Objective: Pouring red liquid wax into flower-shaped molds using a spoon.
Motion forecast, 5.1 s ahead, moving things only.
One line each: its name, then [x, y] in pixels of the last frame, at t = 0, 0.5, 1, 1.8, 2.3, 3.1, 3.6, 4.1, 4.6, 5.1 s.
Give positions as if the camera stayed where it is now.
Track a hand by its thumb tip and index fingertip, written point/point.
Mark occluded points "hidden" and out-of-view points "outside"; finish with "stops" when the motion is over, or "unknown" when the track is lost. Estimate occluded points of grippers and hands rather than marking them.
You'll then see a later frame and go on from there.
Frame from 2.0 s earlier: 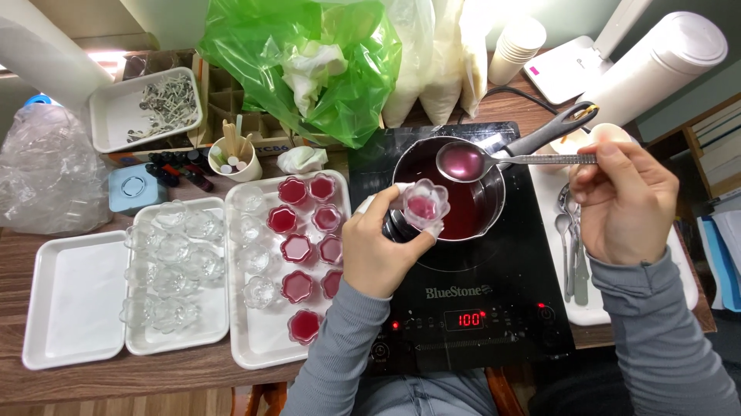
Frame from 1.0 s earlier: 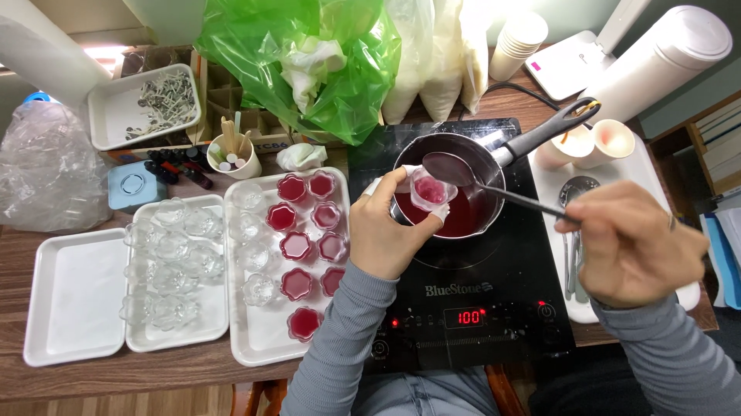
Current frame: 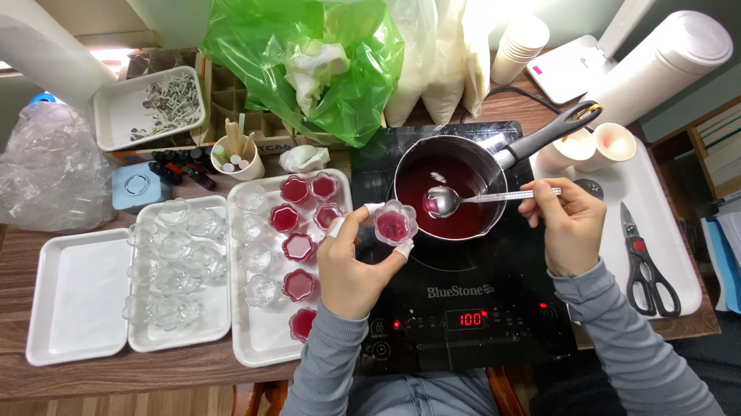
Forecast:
clear flower-shaped mold: [395, 223] [391, 230] [409, 210] [430, 194] [428, 196] [399, 209] [392, 211] [422, 194] [432, 188] [431, 185]
metal spoon: [489, 198] [476, 199] [508, 167] [511, 173] [518, 166] [488, 197] [478, 189] [517, 149] [511, 161] [506, 184]
left hand: [406, 243]/[377, 209] [404, 249]/[375, 215] [422, 231]/[392, 195] [443, 210]/[416, 172] [441, 215]/[412, 178] [412, 232]/[378, 198] [405, 234]/[371, 200] [433, 219]/[405, 178] [449, 204]/[418, 166] [444, 202]/[416, 165]
right hand: [540, 184]/[528, 186] [538, 186]/[526, 189] [593, 154]/[577, 158] [599, 158]/[579, 166] [622, 163]/[597, 171] [531, 187]/[523, 188] [546, 181]/[534, 182] [606, 135]/[590, 142] [596, 143]/[581, 149] [593, 188]/[591, 187]

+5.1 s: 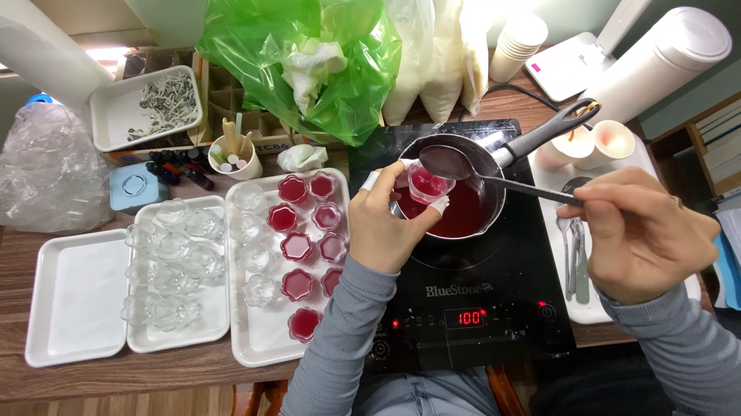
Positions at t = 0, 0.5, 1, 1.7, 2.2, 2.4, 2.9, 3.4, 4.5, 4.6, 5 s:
clear flower-shaped mold: [428, 184] [422, 186] [402, 197] [390, 207] [412, 199] [419, 193] [420, 194] [417, 196] [393, 201] [392, 200] [402, 198]
metal spoon: [502, 183] [515, 155] [487, 199] [477, 199] [511, 160] [507, 160] [496, 180] [508, 178] [479, 202] [478, 197] [505, 168]
left hand: [441, 201]/[413, 164] [434, 209]/[404, 170] [416, 219]/[381, 184] [406, 229]/[374, 194] [424, 222]/[394, 183] [431, 217]/[404, 177] [433, 211]/[404, 170] [430, 217]/[402, 175] [406, 225]/[375, 183] [406, 224]/[375, 182] [416, 220]/[389, 182]
right hand: [590, 186]/[588, 185] [602, 155]/[585, 160] [544, 189]/[535, 189] [541, 189]/[530, 191] [600, 149]/[586, 155] [599, 144]/[581, 151] [583, 172]/[570, 175] [613, 170]/[594, 176] [535, 190]/[523, 189] [544, 185]/[531, 186] [587, 158]/[574, 157]

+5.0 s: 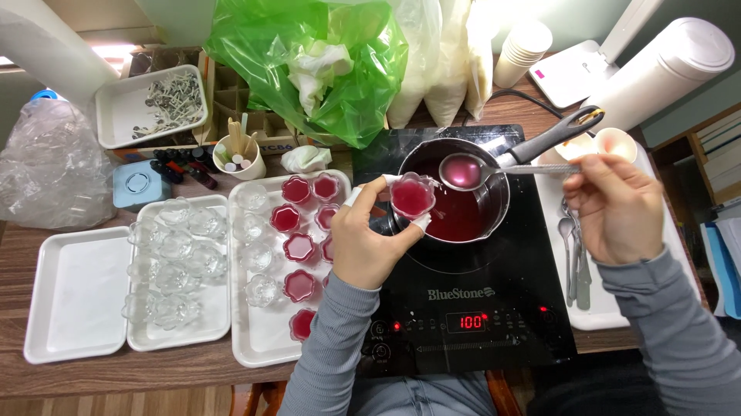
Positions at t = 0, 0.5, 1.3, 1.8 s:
clear flower-shaped mold: [411, 195] [431, 194] [429, 193] [424, 193]
metal spoon: [512, 170] [508, 167] [504, 195] [518, 165]
left hand: [425, 217]/[399, 179] [444, 215]/[419, 173] [441, 213]/[415, 172] [434, 219]/[408, 176]
right hand: [593, 161]/[581, 159] [599, 147]/[583, 154] [598, 203]/[593, 197] [606, 159]/[591, 165]

